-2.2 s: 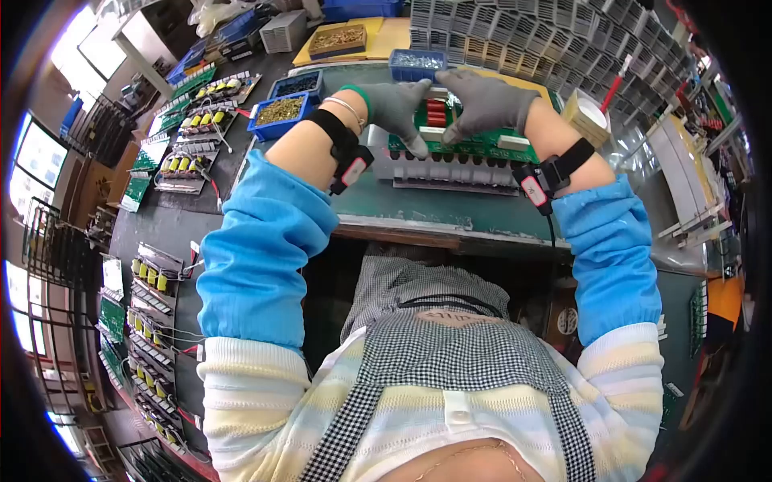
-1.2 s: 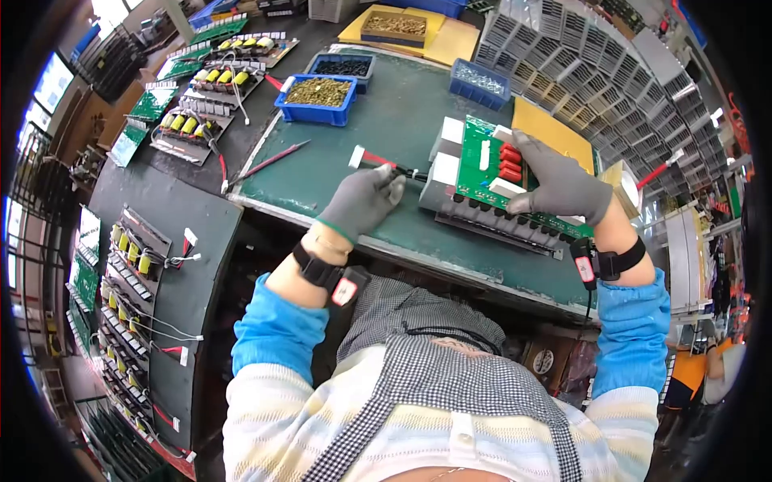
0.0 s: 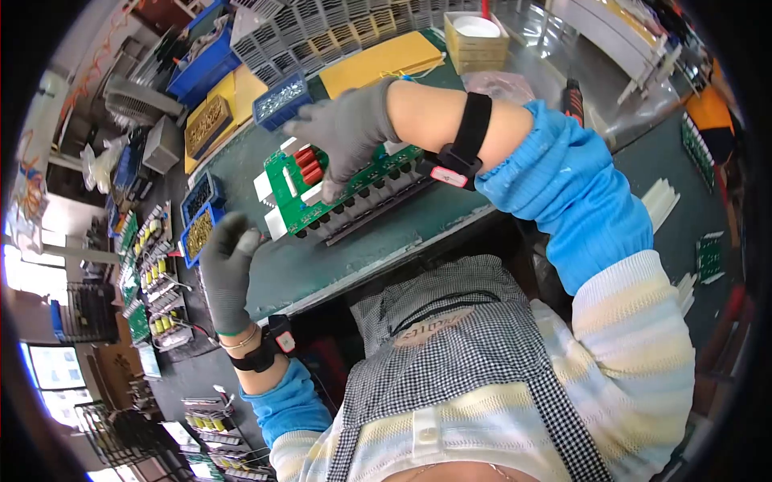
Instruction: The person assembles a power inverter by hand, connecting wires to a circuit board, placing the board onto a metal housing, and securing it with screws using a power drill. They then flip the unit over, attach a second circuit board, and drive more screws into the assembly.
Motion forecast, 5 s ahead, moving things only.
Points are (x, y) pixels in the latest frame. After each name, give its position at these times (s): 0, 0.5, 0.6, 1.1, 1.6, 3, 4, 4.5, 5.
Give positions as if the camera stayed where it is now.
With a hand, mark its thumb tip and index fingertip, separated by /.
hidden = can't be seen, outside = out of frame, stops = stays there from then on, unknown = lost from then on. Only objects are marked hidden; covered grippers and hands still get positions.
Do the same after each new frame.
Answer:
green circuit board assembly with red capacitors: (344, 178) (387, 145) (392, 144) (393, 141) (390, 140) (303, 187) (304, 197) stops
red and black cable with white connector: hidden hidden hidden hidden hidden (247, 247) (239, 227) (241, 229) (233, 209)
left hand: (259, 233)/(250, 217) (343, 219)/(326, 119) (344, 221)/(329, 125) (347, 220)/(334, 130) (345, 220)/(329, 134) (275, 244)/(283, 232) (271, 217)/(272, 213) (275, 218)/(273, 214) (259, 210)/(259, 207)
right hand: (335, 191)/(295, 121) (479, 140)/(474, 125) (471, 143)/(466, 126) (457, 140)/(454, 121) (457, 138)/(454, 128) (330, 203)/(269, 159) (333, 207)/(271, 166) stops

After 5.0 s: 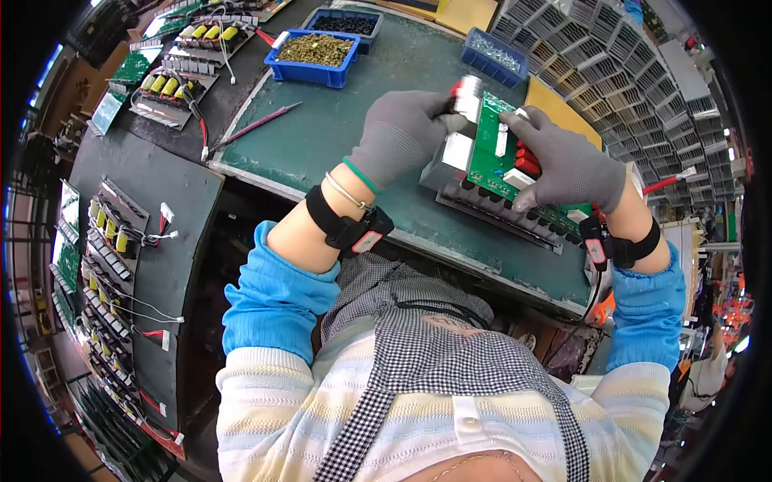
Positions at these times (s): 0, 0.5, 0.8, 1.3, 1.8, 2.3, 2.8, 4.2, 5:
green circuit board assembly with red capacitors: (509, 166) (516, 173) (519, 174) (512, 171) (512, 173) (525, 171) (527, 175) (525, 170) (529, 175)
red and black cable with white connector: (456, 96) (503, 128) (502, 125) (501, 127) (501, 129) (500, 130) hidden (485, 118) (485, 118)
left hand: (457, 122)/(450, 116) (499, 153)/(506, 119) (521, 144)/(499, 131) (511, 137)/(474, 129) (515, 145)/(483, 133) (511, 157)/(510, 133) (510, 153)/(508, 137) (434, 114)/(434, 95) (416, 151)/(417, 140)
right hand: (523, 205)/(511, 115) (524, 204)/(516, 125) (527, 206)/(519, 121) (525, 211)/(519, 130) (525, 210)/(526, 112) (523, 201)/(545, 126) (520, 195)/(543, 124) (523, 209)/(537, 121) (609, 300)/(638, 264)

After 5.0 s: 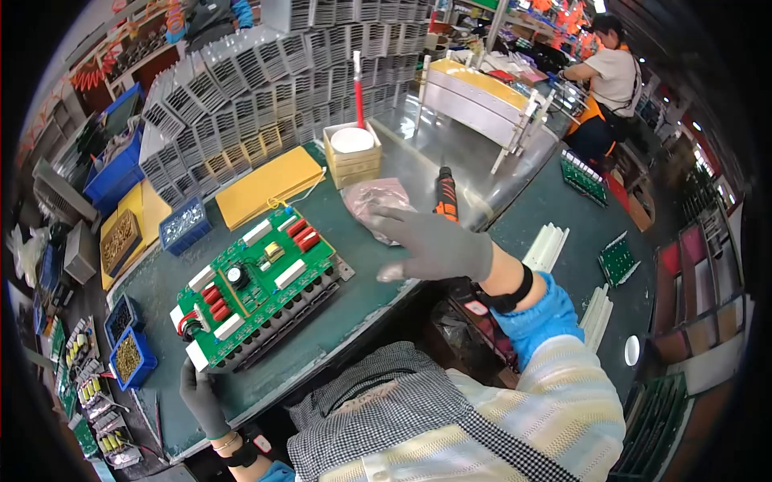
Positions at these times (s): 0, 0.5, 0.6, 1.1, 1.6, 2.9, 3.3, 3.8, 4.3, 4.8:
green circuit board assembly with red capacitors: (256, 289) (256, 289) (256, 289) (256, 289) (256, 289) (260, 293) (237, 313) (178, 348) stops
left hand: (200, 366)/(198, 355) (212, 387)/(203, 375) (211, 390)/(202, 378) (210, 394)/(201, 380) (205, 388)/(199, 375) (175, 352)/(184, 349) (126, 321)/(153, 311) (115, 388)/(115, 371) (176, 425)/(158, 414) (215, 401)/(160, 372)
right hand: (385, 277)/(368, 217) (346, 212)/(338, 206) (338, 197)/(329, 203) (316, 198)/(296, 221) (347, 210)/(327, 231) (324, 229)/(307, 247) (314, 326)/(297, 331) (244, 449)/(215, 425) (257, 457)/(230, 440) (289, 429)/(264, 427)

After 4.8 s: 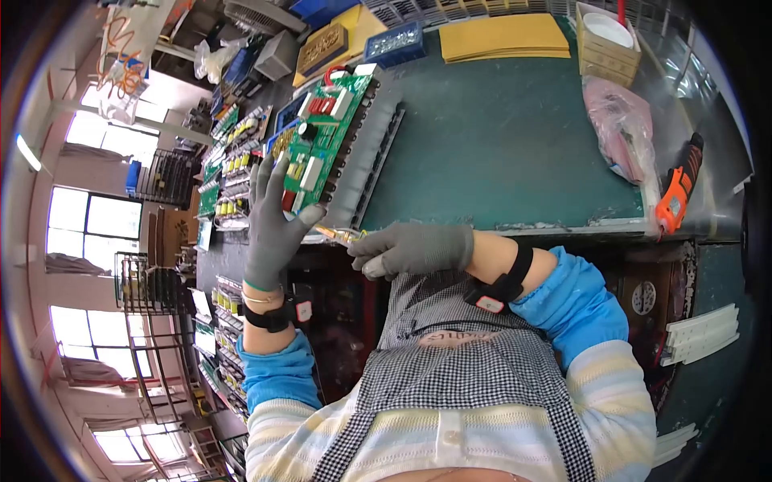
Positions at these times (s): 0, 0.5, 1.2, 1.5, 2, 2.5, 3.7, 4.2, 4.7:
green circuit board assembly with red capacitors: (335, 147) (335, 145) (333, 149) (333, 149) (333, 149) (333, 147) (412, 115) stops
orange and black power drill: (679, 184) (679, 184) (679, 184) (679, 184) (679, 184) (679, 184) (679, 184) (680, 189) (647, 166)
left hand: (322, 207)/(284, 159) (331, 159)/(311, 102) (233, 165)/(243, 136) (244, 229)/(250, 213) (265, 221)/(276, 208) (275, 216)/(291, 208) (292, 152)/(305, 141) (296, 141)/(319, 131) (302, 150)/(321, 143)
right hand: (370, 275)/(355, 257) (406, 243)/(379, 224) (422, 229)/(412, 196) (419, 218)/(418, 186) (359, 245)/(357, 239) (292, 261)/(294, 231) (523, 137)/(504, 154) (683, 160)/(695, 172) (638, 141)/(650, 142)

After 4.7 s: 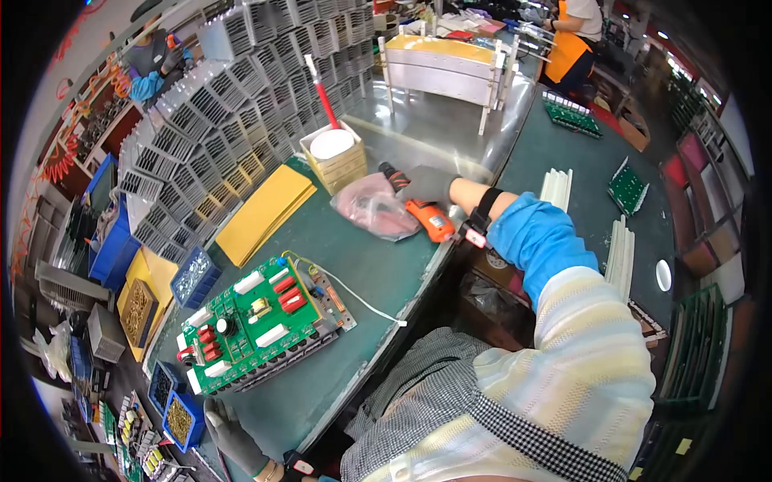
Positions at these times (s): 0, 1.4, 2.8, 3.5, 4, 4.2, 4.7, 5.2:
green circuit board assembly with red capacitors: (256, 328) (253, 328) (231, 303) stops
left hand: (205, 415)/(209, 400) (190, 399)/(195, 379) (199, 387)/(192, 371) (191, 381)/(188, 370) (212, 398)/(189, 381) (201, 410)/(193, 392) (198, 410)/(188, 396) (224, 378)/(203, 359)
right hand: (400, 200)/(406, 190) (303, 263)/(312, 297) (247, 215)/(260, 228) (304, 207)/(312, 227) (359, 241)/(369, 255) (336, 257)/(337, 270) (344, 204)/(346, 209) (455, 172)/(440, 184)

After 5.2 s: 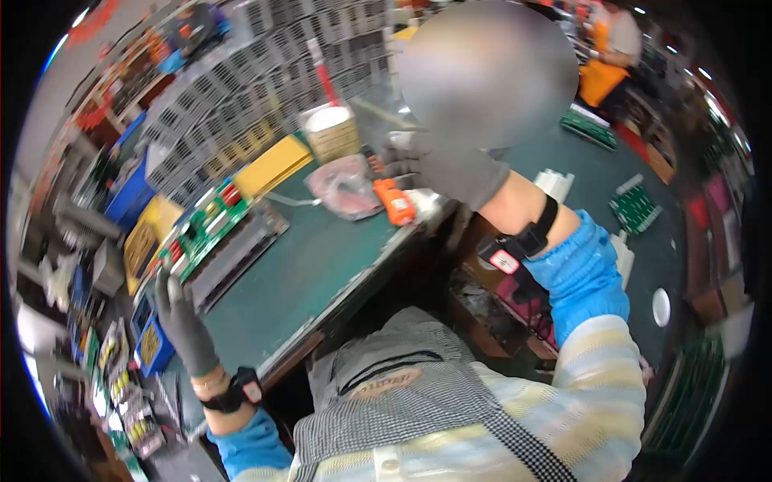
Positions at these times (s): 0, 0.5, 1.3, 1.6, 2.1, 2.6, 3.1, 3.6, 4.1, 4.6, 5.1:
green circuit board assembly with red capacitors: (217, 247) (217, 247) (210, 243) (241, 204) (454, 102) (431, 121) (440, 123) stops
metal assembly with yellow sheet cover: (444, 59) (444, 59) (444, 59) (444, 59) (444, 59) (444, 59) (444, 59) (450, 55) (477, 22) (406, 15) (185, 263)
left hand: (179, 287)/(169, 271) (152, 317)/(154, 312) (147, 283)/(164, 280) (142, 255)/(168, 249) (369, 64)/(379, 78) (374, 78)/(372, 96) (436, 33)/(431, 54) (450, 53)/(453, 60) (466, 13)/(479, 28) outside/(391, 14) (156, 266)/(194, 271)
right hand: (395, 137)/(383, 148) (267, 163)/(277, 189) (230, 169)/(231, 195) (290, 109)/(284, 141) (539, 72)/(506, 96) (500, 100)/(473, 120) (525, 51)/(522, 53) (496, 45)/(496, 49) (538, 20)/(533, 21) outside (196, 187)/(196, 184)

